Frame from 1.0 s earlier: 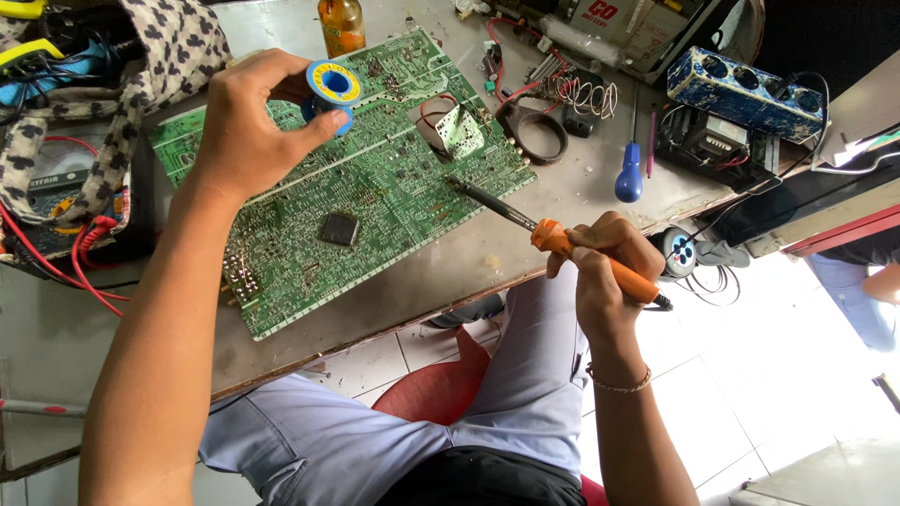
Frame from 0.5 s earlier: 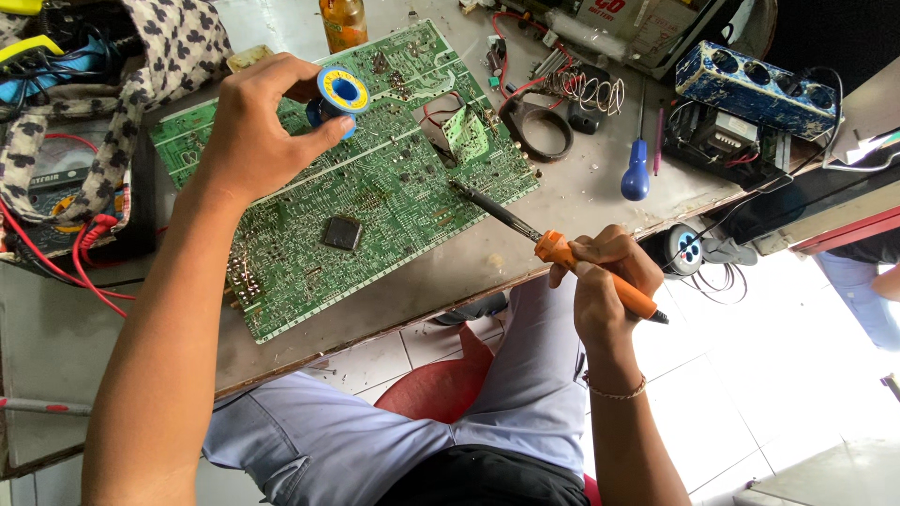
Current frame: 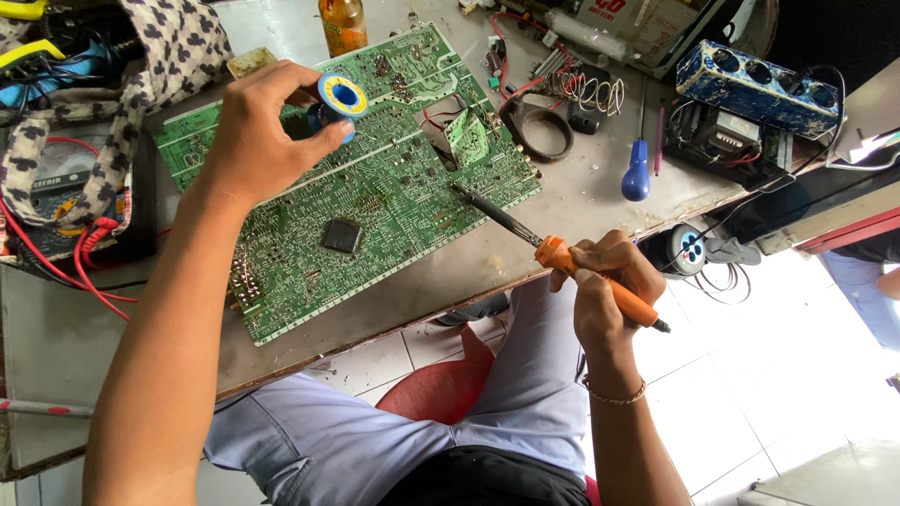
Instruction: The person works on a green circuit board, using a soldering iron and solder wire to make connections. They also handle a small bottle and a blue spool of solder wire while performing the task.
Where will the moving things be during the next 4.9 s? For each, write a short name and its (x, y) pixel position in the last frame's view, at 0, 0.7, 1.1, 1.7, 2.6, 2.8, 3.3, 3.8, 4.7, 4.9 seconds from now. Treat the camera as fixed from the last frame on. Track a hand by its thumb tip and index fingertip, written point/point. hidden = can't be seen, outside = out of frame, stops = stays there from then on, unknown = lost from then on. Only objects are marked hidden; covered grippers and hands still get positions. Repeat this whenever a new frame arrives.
orange-handled soldering iron: (558, 256) (556, 255) (557, 256) (561, 250) (575, 250) (570, 252) (561, 251) (660, 232) (655, 237) (650, 224)
left hand: (347, 123)/(331, 95) (349, 126)/(331, 99) (349, 126)/(331, 98) (350, 127)/(330, 101) (349, 128)/(331, 98) (350, 127)/(331, 101) (346, 130)/(299, 77) (443, 119)/(436, 105) (445, 133)/(442, 125) (441, 130)/(442, 114)
right hand: (579, 264)/(579, 272) (580, 267)/(579, 275) (578, 269)/(581, 274) (585, 263)/(593, 268) (603, 262)/(595, 262) (596, 264)/(593, 268) (589, 258)/(582, 262) (693, 258)/(698, 267) (688, 261)/(692, 262) (681, 248)/(674, 244)

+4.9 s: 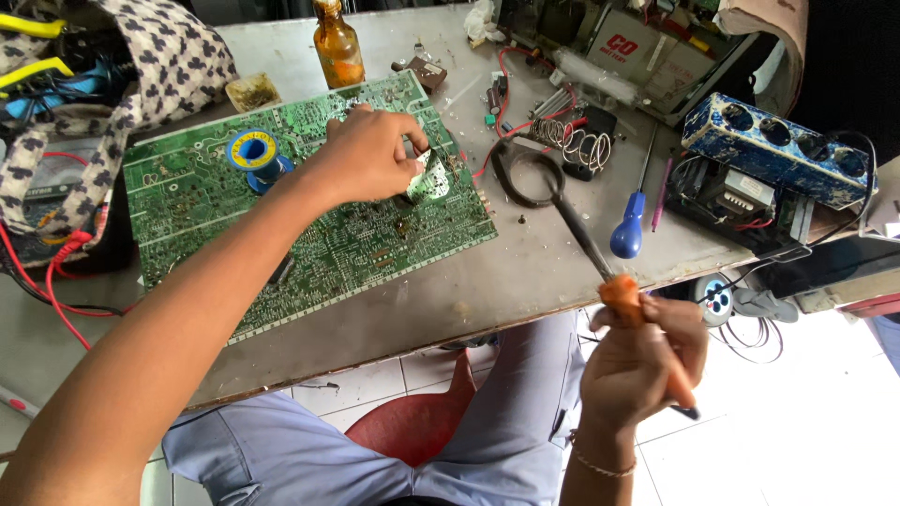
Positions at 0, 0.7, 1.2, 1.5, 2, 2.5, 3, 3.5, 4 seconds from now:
orange-handled soldering iron: (620, 295) (533, 212) (529, 208) (524, 213) (527, 218) (530, 229) (542, 244) (555, 261) (534, 262)
small green circuit board piece: (430, 177) (432, 180) (419, 167) (415, 166) (426, 184) stops
left hand: (420, 170)/(425, 153) (423, 161)/(418, 164) (400, 150)/(418, 118) (386, 139)/(415, 126) (402, 142)/(437, 146) (432, 227)/(440, 134) (434, 217)/(427, 150) (429, 215)/(420, 156) (431, 215)/(420, 158)
right hand: (651, 326)/(643, 321) (491, 243)/(466, 242) (507, 243)/(479, 240) (502, 251)/(478, 243) (488, 251)/(475, 244) (493, 261)/(486, 262) (526, 274)/(496, 280) (542, 294)/(523, 301) (529, 293)/(516, 294)

